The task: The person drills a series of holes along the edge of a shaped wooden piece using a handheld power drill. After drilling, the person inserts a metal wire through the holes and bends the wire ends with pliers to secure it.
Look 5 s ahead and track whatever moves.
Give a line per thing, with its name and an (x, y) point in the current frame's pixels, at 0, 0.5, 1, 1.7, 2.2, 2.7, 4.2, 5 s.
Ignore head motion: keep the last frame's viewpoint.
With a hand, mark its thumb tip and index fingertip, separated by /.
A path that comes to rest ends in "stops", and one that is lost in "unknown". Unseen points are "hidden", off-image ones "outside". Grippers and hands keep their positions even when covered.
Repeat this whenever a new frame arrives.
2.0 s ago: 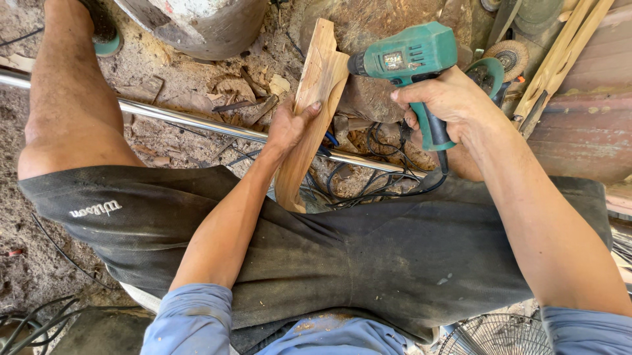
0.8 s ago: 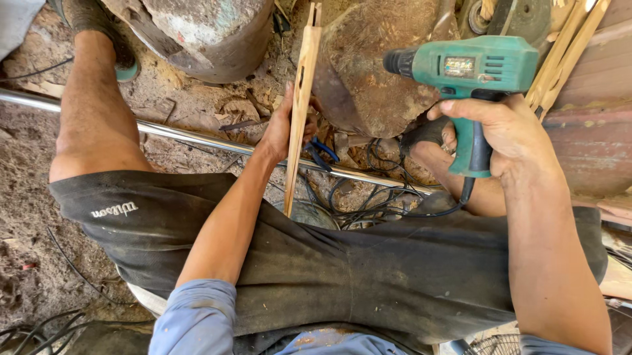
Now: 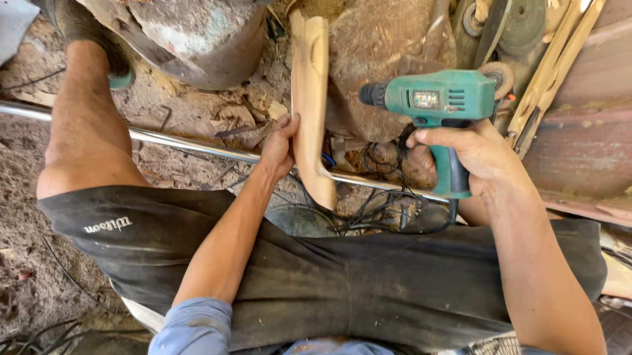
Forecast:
green corded power drill: (440, 103) (443, 94) (421, 95) (417, 95) (418, 92) (412, 93) (421, 85) (413, 84)
shaped wooden piece with curved end: (310, 112) (317, 100) (324, 99) (323, 101) (322, 98) stops
left hand: (296, 106)/(299, 101) (312, 117)/(302, 105) (326, 118)/(313, 107) (327, 117)/(305, 98) (326, 117)/(298, 97) (326, 116)/(303, 97) (323, 108)/(301, 96) (323, 105)/(298, 93)
right hand: (422, 131)/(421, 114) (423, 129)/(421, 114) (406, 127)/(402, 121) (402, 127)/(398, 116) (403, 124)/(399, 113) (397, 125)/(393, 114) (410, 98)/(395, 102) (399, 100)/(393, 101)

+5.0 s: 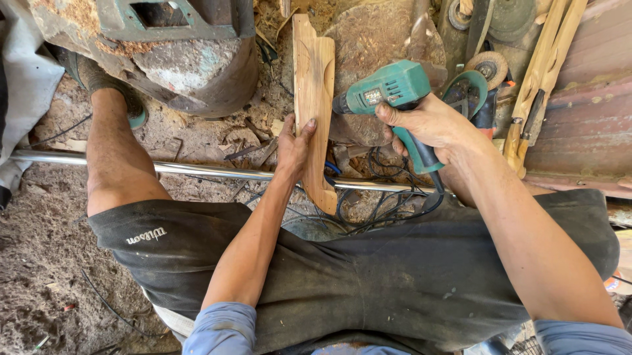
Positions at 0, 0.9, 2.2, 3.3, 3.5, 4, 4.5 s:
green corded power drill: (390, 93) (377, 94) (418, 96) (394, 108) (395, 108) stops
shaped wooden piece with curved end: (314, 111) (313, 109) (328, 96) (320, 96) stops
left hand: (315, 121)/(293, 112) (318, 130)/(293, 114) (320, 126)/(317, 121) (315, 126)/(303, 113) stops
right hand: (377, 109)/(376, 110) (359, 112)/(365, 114) (405, 111)/(397, 108) (380, 122)/(377, 121) (381, 122)/(378, 120) (380, 120)/(377, 120) (387, 112)/(384, 117)

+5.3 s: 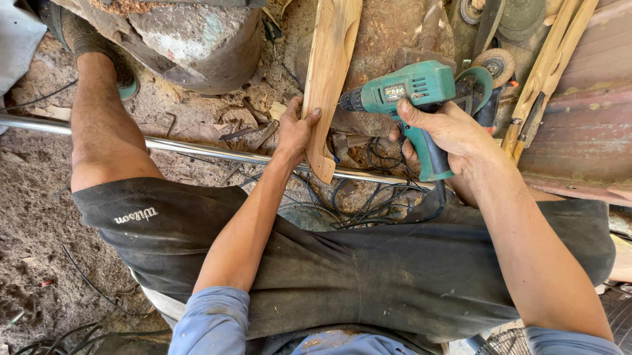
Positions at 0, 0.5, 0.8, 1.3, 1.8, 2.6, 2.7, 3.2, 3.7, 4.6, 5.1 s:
green corded power drill: (412, 92) (407, 93) (399, 92) (395, 93) (388, 97) (397, 92) (399, 96) (417, 99) (402, 115) (390, 115) (380, 118)
shaped wooden piece with curved end: (326, 79) (326, 78) (326, 78) (325, 79) (326, 80) (334, 79) (336, 81) (339, 60) (337, 48) stops
left hand: (318, 111)/(311, 98) (318, 111)/(309, 98) (319, 109)/(308, 96) (318, 109)/(300, 94) (320, 108)/(305, 94) (322, 132)/(304, 115) (324, 131)/(311, 115) (313, 131)/(308, 120) (320, 114)/(316, 106) stops
right hand: (399, 102)/(392, 107) (392, 109)/(387, 109) (380, 112)/(380, 109) (374, 114)/(377, 115) (367, 116)/(370, 111) (377, 114)/(378, 112) (380, 114)/(382, 111) (400, 117)/(395, 103) (385, 134)/(381, 126) (374, 136)/(373, 123) (363, 143)/(367, 134)

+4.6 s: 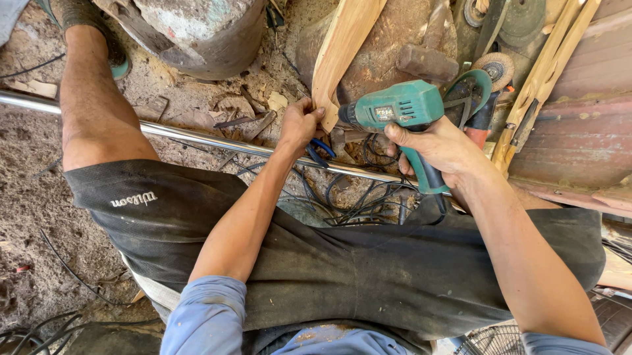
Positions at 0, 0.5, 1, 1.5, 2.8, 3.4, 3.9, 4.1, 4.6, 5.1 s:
green corded power drill: (401, 111) (390, 115) (386, 116) (388, 112) (392, 101) (381, 108) (375, 108) (372, 110) (375, 107) (401, 94)
left hand: (323, 109)/(325, 106) (323, 109)/(322, 104) (324, 110)/(325, 106) (327, 117)/(321, 105) (327, 114)/(316, 100) (330, 116)/(322, 102) (328, 118)/(323, 106) (326, 120)/(319, 102) (325, 116)/(321, 106) (328, 110)/(314, 96)
right hand: (385, 131)/(382, 119) (373, 137)/(375, 129) (368, 136)/(373, 135) (371, 134)/(376, 134) (374, 123)/(374, 109) (363, 132)/(365, 119) (356, 132)/(362, 125) (352, 132)/(359, 124) (358, 130)/(362, 127) (383, 116)/(380, 107)

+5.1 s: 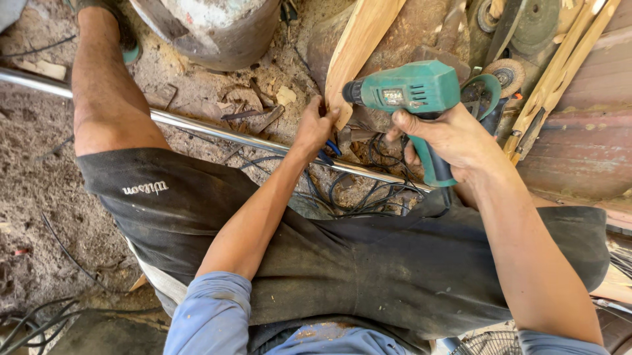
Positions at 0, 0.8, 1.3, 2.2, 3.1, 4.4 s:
green corded power drill: (413, 95) (403, 89) (393, 92) (387, 95) (418, 97) (392, 122)
left hand: (335, 109)/(322, 95) (337, 105)/(334, 99) (337, 107)/(333, 98) (335, 108)/(336, 101) (335, 96)/(333, 91) (333, 99)/(329, 96)
right hand: (394, 115)/(390, 107) (385, 109)/(382, 102) (373, 115)/(374, 106) (365, 116)/(369, 109) (399, 119)/(396, 102) (373, 146)/(379, 135)

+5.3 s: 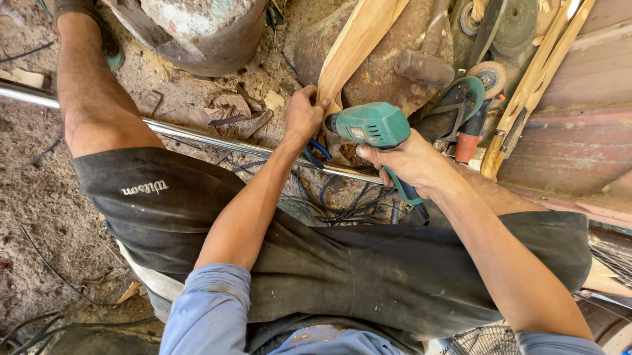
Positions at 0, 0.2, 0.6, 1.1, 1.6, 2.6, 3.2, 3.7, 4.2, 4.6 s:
green corded power drill: (373, 128) (378, 127) (390, 125) (451, 95) (438, 97) (387, 71) stops
shaped wooden piece with curved end: (353, 47) (353, 45) (357, 47) (350, 77) (350, 72) (297, 50) (293, 64) (287, 76) stops
left hand: (326, 101)/(320, 92) (329, 100)/(320, 89) (333, 103)/(326, 94) (313, 134)/(305, 122) (321, 107)/(316, 95) (273, 86)/(273, 77) (237, 79)/(271, 90) (247, 77)/(277, 93) (245, 85)/(269, 96) (246, 85)/(261, 98)
right hand: (356, 151)/(361, 147) (362, 148)/(366, 143) (373, 148)/(374, 142) (424, 121)/(426, 114) (408, 130)/(417, 112) (384, 116)/(400, 71) (309, 129)/(301, 117) (309, 135)/(304, 129) (307, 130)/(299, 116) (305, 121)/(294, 105)

